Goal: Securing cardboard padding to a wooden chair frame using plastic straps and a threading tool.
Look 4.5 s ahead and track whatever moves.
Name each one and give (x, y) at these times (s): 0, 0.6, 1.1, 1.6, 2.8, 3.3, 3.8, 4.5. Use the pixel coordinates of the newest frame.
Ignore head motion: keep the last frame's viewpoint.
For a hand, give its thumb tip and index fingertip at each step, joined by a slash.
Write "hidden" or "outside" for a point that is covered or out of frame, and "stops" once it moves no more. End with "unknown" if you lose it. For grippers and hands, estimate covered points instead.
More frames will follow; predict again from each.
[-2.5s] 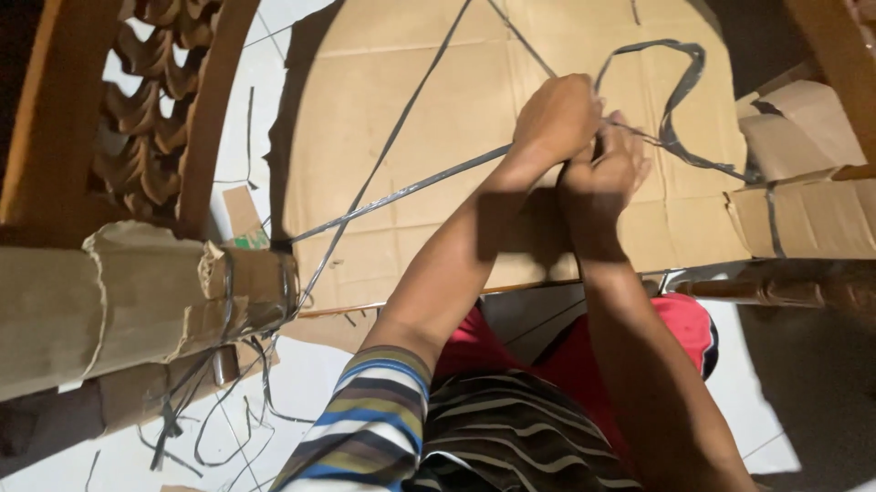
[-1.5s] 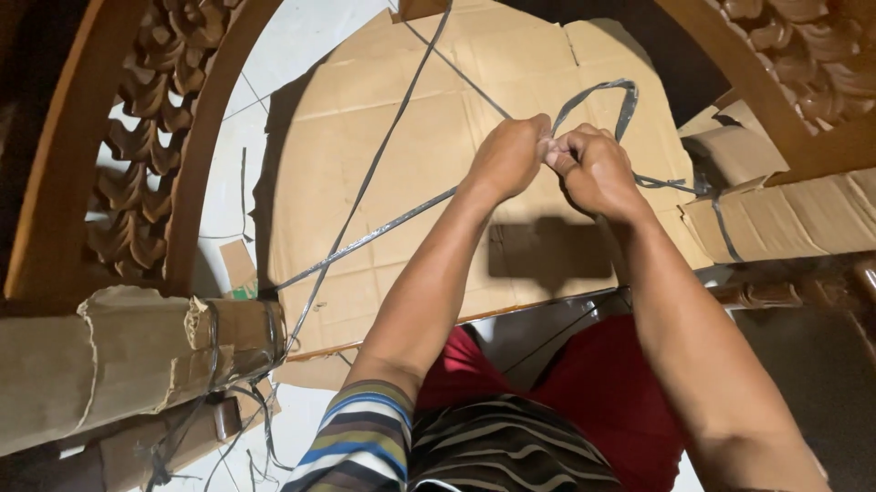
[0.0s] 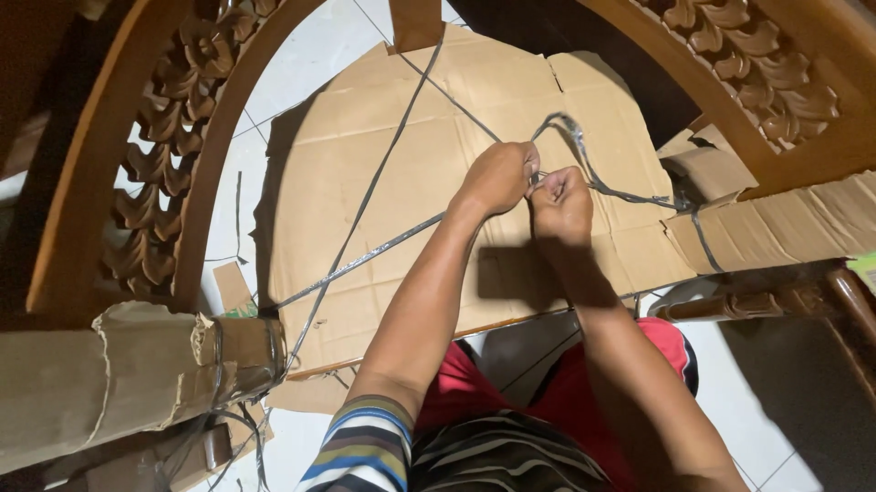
dark gray plastic strap: (535, 175) (532, 175) (495, 184) (453, 121) (425, 135) (424, 131) (422, 132) (417, 123)
left hand: (530, 166)/(528, 177) (466, 145)/(452, 128) (408, 151)/(410, 150) (413, 142)/(410, 147) (407, 143)/(414, 144) (412, 136)/(420, 140) (407, 136)/(416, 137) (403, 125)/(419, 137)
right hand: (544, 185)/(546, 186) (527, 196)/(523, 197) (504, 175)/(501, 186) (443, 132)/(448, 149) (381, 95)/(391, 99) (421, 153)/(425, 145) (441, 134)/(431, 148) (428, 67)/(425, 62)

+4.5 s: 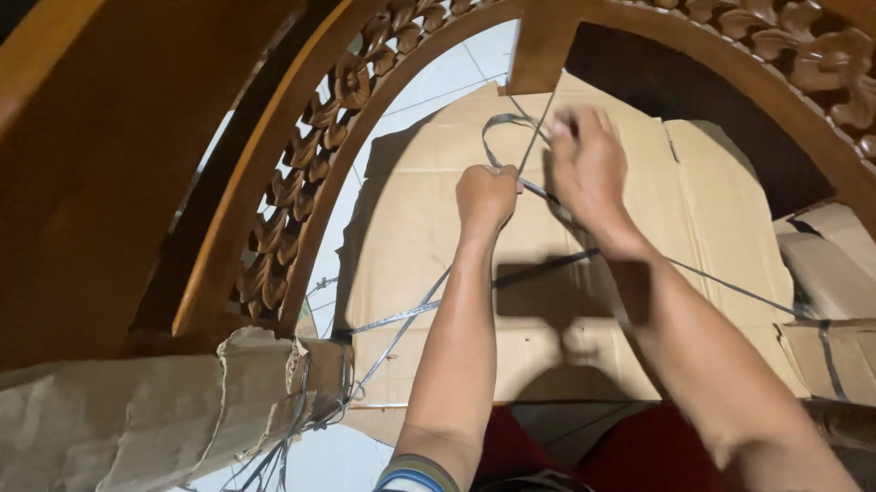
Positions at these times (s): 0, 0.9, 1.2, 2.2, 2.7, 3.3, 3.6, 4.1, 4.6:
left hand: (506, 176)/(519, 190) (507, 173)/(517, 186) (514, 172)/(521, 185) (509, 171)/(492, 166) (497, 172)/(484, 167) (519, 174)/(519, 191) stops
right hand: (553, 130)/(548, 123) (542, 177)/(527, 170) (536, 187)/(522, 188) (524, 183)/(518, 164) (520, 188)/(520, 181) (552, 186)/(538, 178) (515, 208)/(511, 190) (508, 202)/(503, 196) (524, 208)/(519, 211)

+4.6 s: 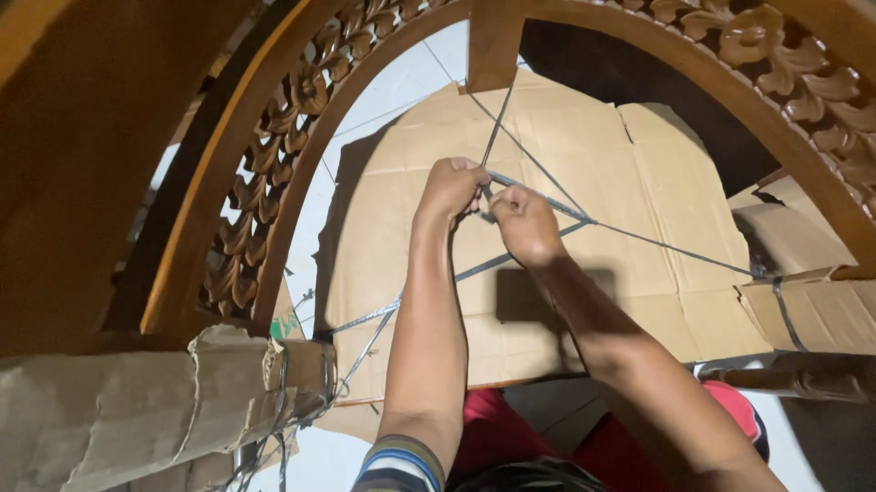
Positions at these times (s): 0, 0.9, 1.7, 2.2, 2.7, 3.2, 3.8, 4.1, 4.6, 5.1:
right hand: (493, 198)/(489, 202) (505, 165)/(514, 170) (501, 179)/(492, 182) (506, 169)/(494, 169) (520, 191)/(512, 194) (509, 179)/(516, 184) (501, 173)/(495, 179) (494, 181)/(487, 180) (499, 180)/(490, 190) (501, 179)/(498, 190)

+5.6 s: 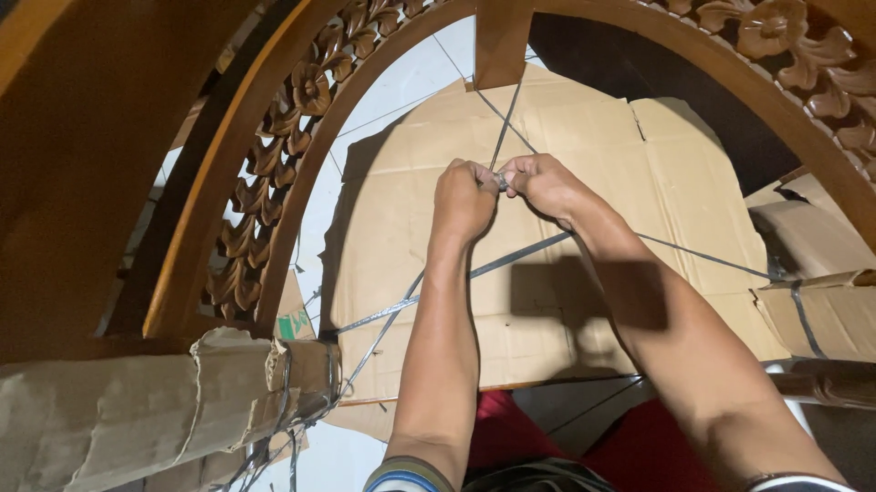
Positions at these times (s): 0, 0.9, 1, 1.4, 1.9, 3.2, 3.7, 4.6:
dark gray plastic strap: (501, 180) (493, 178) (490, 178) (496, 179) (487, 176) (526, 188) stops
left hand: (490, 183)/(490, 187) (478, 182)/(482, 189) (476, 182)/(481, 188) (492, 181)/(481, 177) (467, 175)/(476, 180) (457, 179)/(464, 182) (455, 179)/(463, 183) (498, 253)/(461, 230)
right hand: (509, 176)/(503, 187) (503, 175)/(501, 178) (501, 173)/(501, 178) (503, 170)/(501, 179) (503, 167)/(503, 177) (649, 208)/(640, 204) (662, 217)/(654, 210) (707, 271)/(701, 258)

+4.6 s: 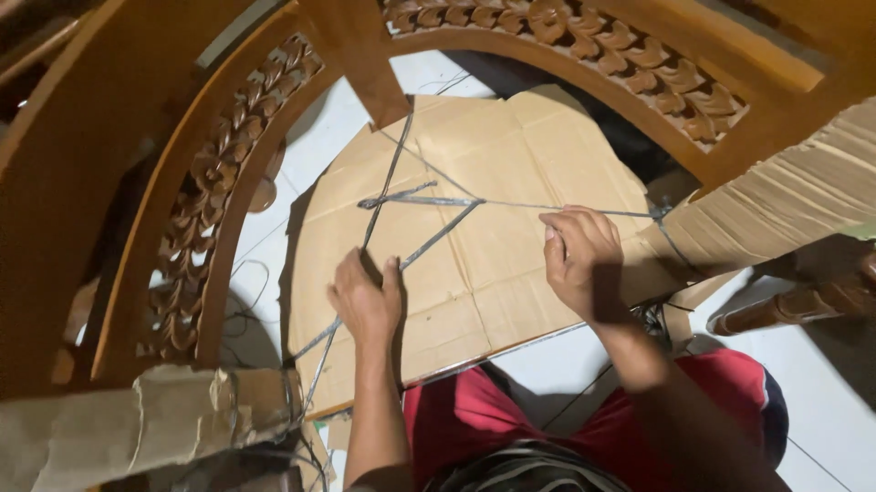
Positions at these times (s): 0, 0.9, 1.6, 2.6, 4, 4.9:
left hand: (394, 261)/(362, 251) (391, 258)/(389, 258) (389, 256)/(388, 258) (393, 259)/(391, 261) (486, 365)/(463, 304) (472, 361)/(439, 306)
right hand: (550, 230)/(541, 221) (542, 231)/(535, 222) (465, 195)/(480, 204) (487, 233)/(486, 231) (476, 268)/(478, 276) (480, 275)/(478, 278)

